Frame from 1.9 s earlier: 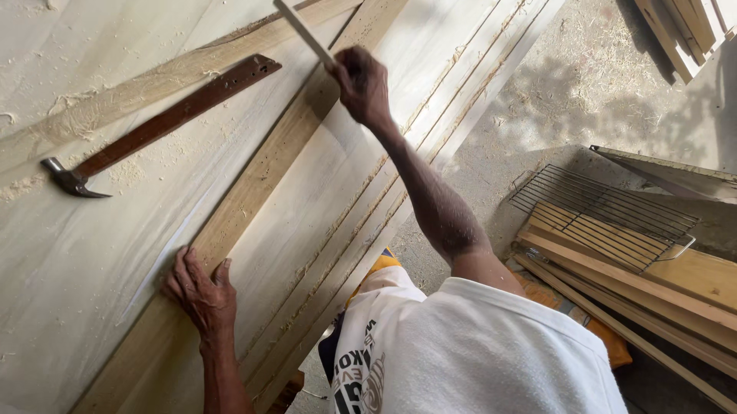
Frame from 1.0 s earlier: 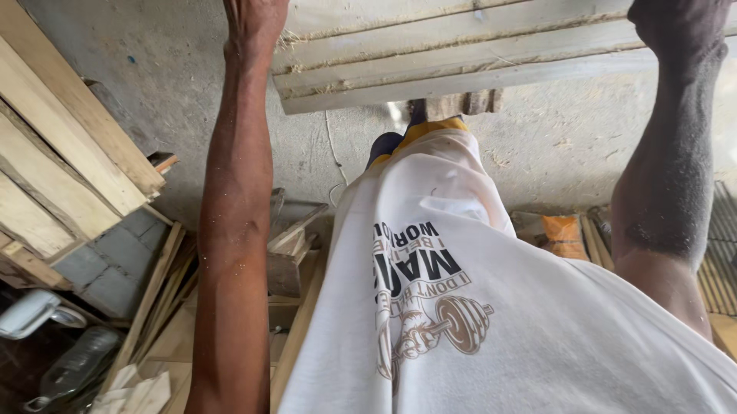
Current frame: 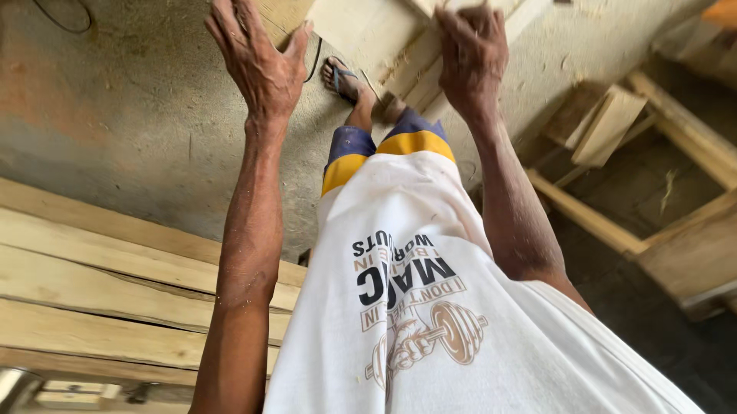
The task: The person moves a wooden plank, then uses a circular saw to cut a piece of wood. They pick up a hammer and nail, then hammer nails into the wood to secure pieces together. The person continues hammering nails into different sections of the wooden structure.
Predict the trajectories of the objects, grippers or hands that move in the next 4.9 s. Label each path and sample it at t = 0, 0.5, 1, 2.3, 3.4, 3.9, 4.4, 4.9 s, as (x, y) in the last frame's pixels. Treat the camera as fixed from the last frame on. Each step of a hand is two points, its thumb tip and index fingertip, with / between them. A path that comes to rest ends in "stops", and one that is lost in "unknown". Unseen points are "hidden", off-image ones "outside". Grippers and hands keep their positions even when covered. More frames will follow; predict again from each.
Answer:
short thin wooden stick: (424, 8) hidden hidden hidden (428, 9) outside outside outside
long tan wooden plank: (282, 14) outside outside outside outside outside outside outside
left hand: (308, 21)/outside (320, 11)/outside outside (321, 9)/outside outside outside outside (313, 8)/outside
right hand: (444, 22)/(441, 9) (455, 22)/(455, 25) (452, 52)/(453, 49) (449, 29)/(447, 22) (445, 26)/(443, 22) (440, 30)/(440, 25) (437, 29)/(439, 25) (431, 36)/(437, 24)

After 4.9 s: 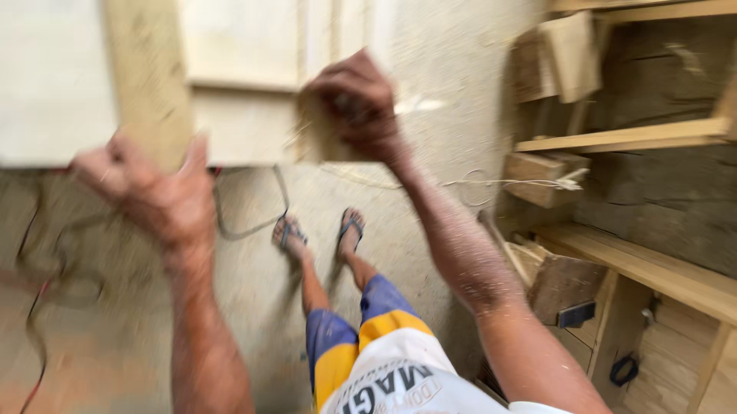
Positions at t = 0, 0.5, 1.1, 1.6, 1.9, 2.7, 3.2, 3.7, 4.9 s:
short thin wooden stick: (248, 84) (241, 86) (244, 85) outside outside outside hidden hidden hidden
long tan wooden plank: (147, 71) outside outside outside (104, 50) (104, 50) (104, 50) (104, 50) hidden
left hand: (206, 153)/(146, 154) (186, 167)/(135, 178) (184, 175)/(115, 172) (155, 146)/(41, 136) outside outside unknown
right hand: (321, 99)/(314, 85) (306, 101)/(301, 92) (306, 107)/(297, 94) outside outside outside outside unknown

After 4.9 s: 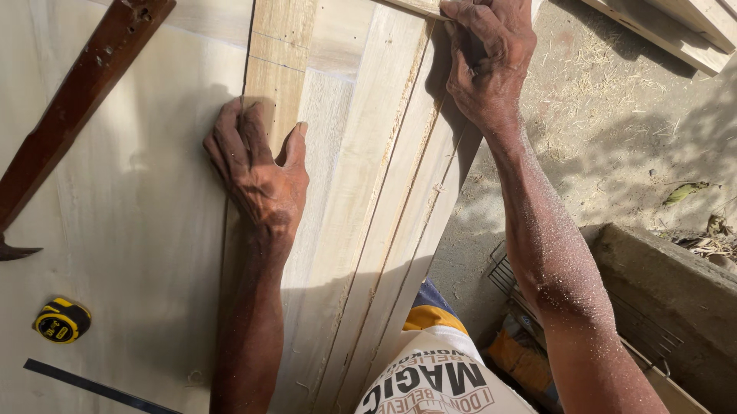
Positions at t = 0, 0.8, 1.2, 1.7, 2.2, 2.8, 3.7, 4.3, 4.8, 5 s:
short thin wooden stick: (417, 7) (416, 4) (410, 3) (391, 2) (376, 1) (385, 14) (414, 33) (406, 30) (405, 31) (409, 37)
long tan wooden plank: (256, 161) (258, 159) (257, 160) (248, 184) (241, 228) (246, 240) (246, 231) (243, 233) (242, 235) (241, 244)
left hand: (305, 131)/(260, 103) (302, 136)/(263, 114) (301, 136)/(266, 115) (300, 127)/(263, 110) (299, 126)/(265, 109) (297, 137)/(262, 123) (299, 142)/(266, 130) (300, 145)/(266, 134) (301, 143)/(271, 132) (298, 139)/(273, 128)
right hand: (457, 24)/(449, 10) (451, 26)/(445, 10) (447, 21)/(442, 11) (449, 22)/(438, 12) (449, 17)/(441, 10) (444, 39)/(432, 28) (441, 39)/(434, 31) (444, 44)/(434, 33) (442, 41)/(434, 32) (443, 49)/(436, 39)

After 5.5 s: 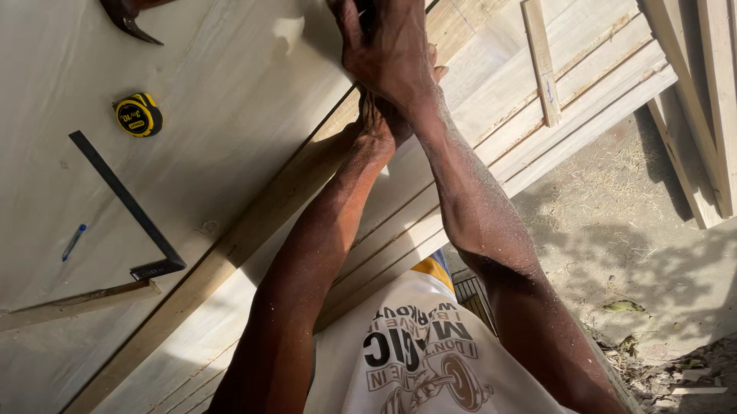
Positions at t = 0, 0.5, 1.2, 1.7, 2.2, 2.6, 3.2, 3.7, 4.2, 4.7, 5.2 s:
claw hammer with brown wooden handle: (138, 14) (348, 1) (547, 99) (545, 81) (557, 116) (602, 94) (614, 92) (503, 169) (494, 170) stops
short thin wooden stick: (541, 60) (541, 60) (541, 60) (541, 60) (541, 60) (541, 60) (541, 60) (541, 60) (609, 98) (598, 82) (586, 66)
long tan wooden plank: (267, 213) (300, 186) (315, 166) (306, 171) (292, 168) (294, 170) (296, 174) (300, 153) (297, 153) (301, 145) (336, 87)
left hand: (437, 66)/(405, 24) (441, 82)/(433, 57) (437, 81)/(431, 58) (434, 81)/(427, 60) (423, 86)/(417, 69) (421, 92)/(417, 73) (424, 92)/(418, 77) (419, 93)/(415, 78) (420, 87)/(411, 75) (424, 86)/(415, 72) (400, 97)/(399, 81)
right hand: (347, 6)/outside (340, 16)/outside (539, 107)/(541, 113) (536, 104)/(540, 121) (547, 123)/(568, 111) (586, 92)/(600, 76) (586, 105)/(598, 96) (483, 200)/(513, 177) (596, 90)/(597, 76) (584, 87)/(593, 77) (564, 101)/(579, 85)

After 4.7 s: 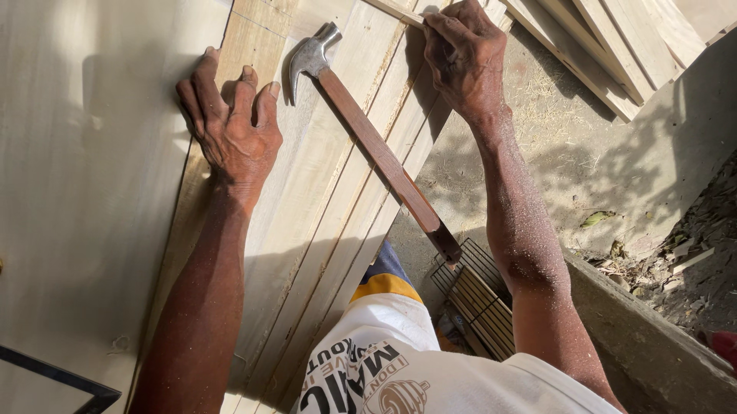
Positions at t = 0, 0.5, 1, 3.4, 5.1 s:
claw hammer with brown wooden handle: (373, 143) (373, 143) (366, 148) outside hidden
short thin wooden stick: (400, 13) (364, 5) (372, 132) outside outside
long tan wooden plank: (193, 201) (206, 127) outside outside hidden
left hand: (270, 91)/(251, 80) (254, 112)/(242, 96) (231, 96)/(219, 81) outside unknown
right hand: (425, 27)/(426, 14) (416, 50)/(418, 27) (403, 177)/(416, 167) outside outside

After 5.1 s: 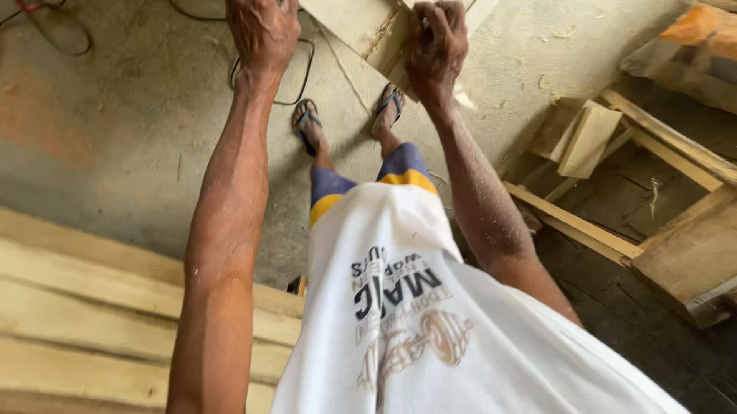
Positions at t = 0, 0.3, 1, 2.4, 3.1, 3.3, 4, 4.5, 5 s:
claw hammer with brown wooden handle: hidden hidden hidden hidden hidden hidden outside outside (489, 18)
short thin wooden stick: (407, 6) outside (396, 1) (379, 4) (368, 3) outside outside outside outside
right hand: (416, 15)/(417, 12) (420, 11)/(419, 7) (417, 22)/(416, 20) (411, 36)/(409, 30) (405, 38)/(403, 32) (406, 38)/(402, 32) outside outside outside

